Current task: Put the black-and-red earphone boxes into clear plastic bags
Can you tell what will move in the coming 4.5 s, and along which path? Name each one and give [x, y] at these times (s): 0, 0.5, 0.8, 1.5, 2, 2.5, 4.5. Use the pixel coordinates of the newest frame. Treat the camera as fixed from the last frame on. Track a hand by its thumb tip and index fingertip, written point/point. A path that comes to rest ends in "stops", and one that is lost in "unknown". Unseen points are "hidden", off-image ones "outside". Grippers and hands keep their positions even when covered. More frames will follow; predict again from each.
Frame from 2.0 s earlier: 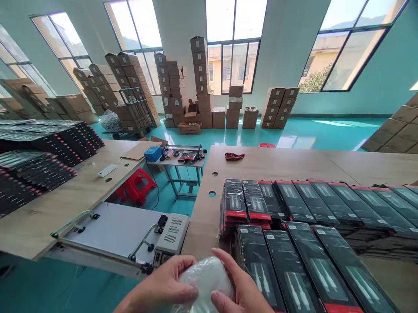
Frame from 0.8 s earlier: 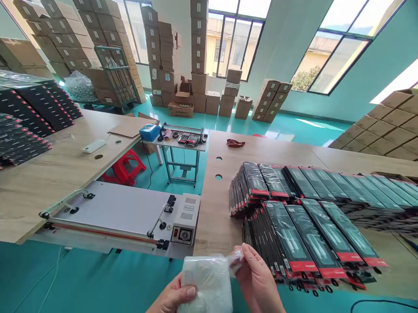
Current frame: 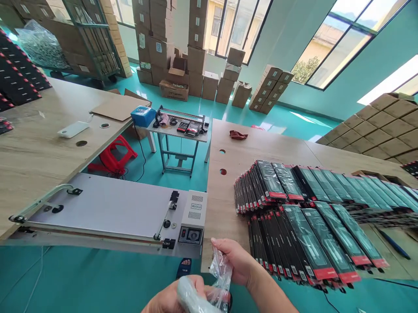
folded stack of clear plastic bags: [195, 297] [186, 273] [196, 278] [203, 288] [204, 293] [206, 292] hidden
clear plastic bag: [221, 271] [238, 258] [236, 277] [240, 297] [237, 306] [235, 284] outside
clear plastic bag: hidden hidden hidden hidden [217, 272] [221, 260] outside
left hand: outside/[200, 307] [176, 274]/[189, 264] [191, 276]/[201, 265] [196, 290]/[209, 282] [194, 288]/[211, 285] [196, 292]/[212, 290] outside
right hand: [212, 236]/[219, 248] [263, 209]/[263, 219] [217, 262]/[221, 246] [217, 264]/[222, 272] [217, 252]/[226, 278] [223, 232]/[226, 257] outside

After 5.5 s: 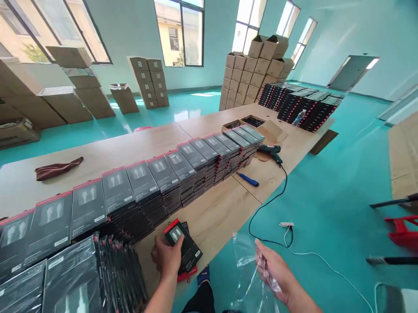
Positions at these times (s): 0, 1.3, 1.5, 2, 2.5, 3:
clear plastic bag: [251, 283] [226, 205] [222, 203] [230, 220] hidden hidden
clear plastic bag: [247, 256] [213, 210] [215, 205] [215, 202] [212, 202] [210, 210]
black-and-red earphone box: [176, 237] [209, 239] [217, 228] [218, 227] [210, 234] [218, 240]
left hand: [180, 231]/[164, 232] [211, 222]/[211, 227] [215, 217]/[212, 224] [215, 217]/[209, 224] [205, 226]/[193, 215] [213, 246]/[208, 233]
right hand: [254, 234]/[261, 253] [220, 225]/[213, 229] [222, 226]/[218, 215] [221, 220]/[219, 214] [221, 210]/[218, 212] [216, 224]/[213, 228]

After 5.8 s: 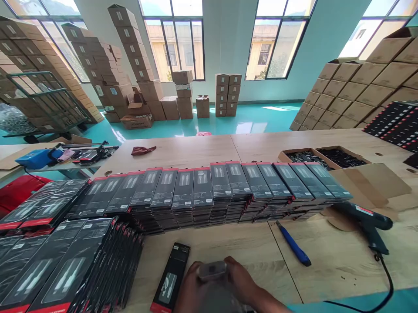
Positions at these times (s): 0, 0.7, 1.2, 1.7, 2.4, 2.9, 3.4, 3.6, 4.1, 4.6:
clear plastic bag: hidden [268, 286] [236, 267] [239, 268] [229, 275] [226, 274] [244, 259] [235, 258] [224, 252] [221, 246]
clear plastic bag: [213, 283] [222, 265] [221, 250] stops
black-and-red earphone box: [212, 278] [217, 259] [224, 245] stops
black-and-red earphone box: [170, 279] [170, 279] [170, 279] [170, 279] [170, 279] [170, 279] [169, 272] [174, 269] [191, 291] [208, 288]
left hand: [213, 278]/[212, 271] [216, 264]/[214, 278] [246, 301]/[245, 278] [229, 276]/[237, 291] [228, 277]/[222, 274] [214, 266]/[208, 259] [161, 294]/[148, 277] [154, 288]/[137, 259] [188, 252]/[197, 262] [195, 297]/[211, 265]
right hand: [226, 284]/[218, 275] [248, 285]/[252, 287] [236, 235]/[240, 232] [253, 231]/[258, 230] [232, 307]/[229, 301] [233, 280]/[236, 282] [243, 250]/[249, 253] [229, 256]/[232, 257] [225, 263]/[222, 263] [219, 267]/[216, 266]

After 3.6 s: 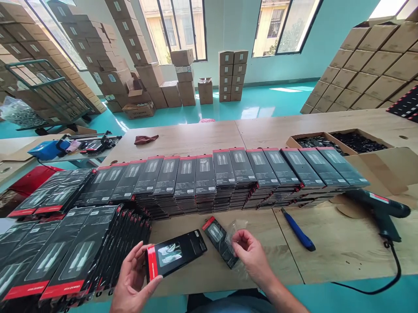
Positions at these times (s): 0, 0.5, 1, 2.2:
clear plastic bag: [236, 243] [226, 237] [223, 232] [233, 239]
black-and-red earphone box: [175, 255] [190, 276] [203, 275] [182, 244]
left hand: [159, 270]/[142, 243] [190, 238]/[200, 246] [197, 279]/[213, 250] [178, 251]/[178, 238]
right hand: [231, 242]/[234, 242] [227, 247]/[224, 247] [221, 250]/[218, 250] [237, 242]/[234, 243]

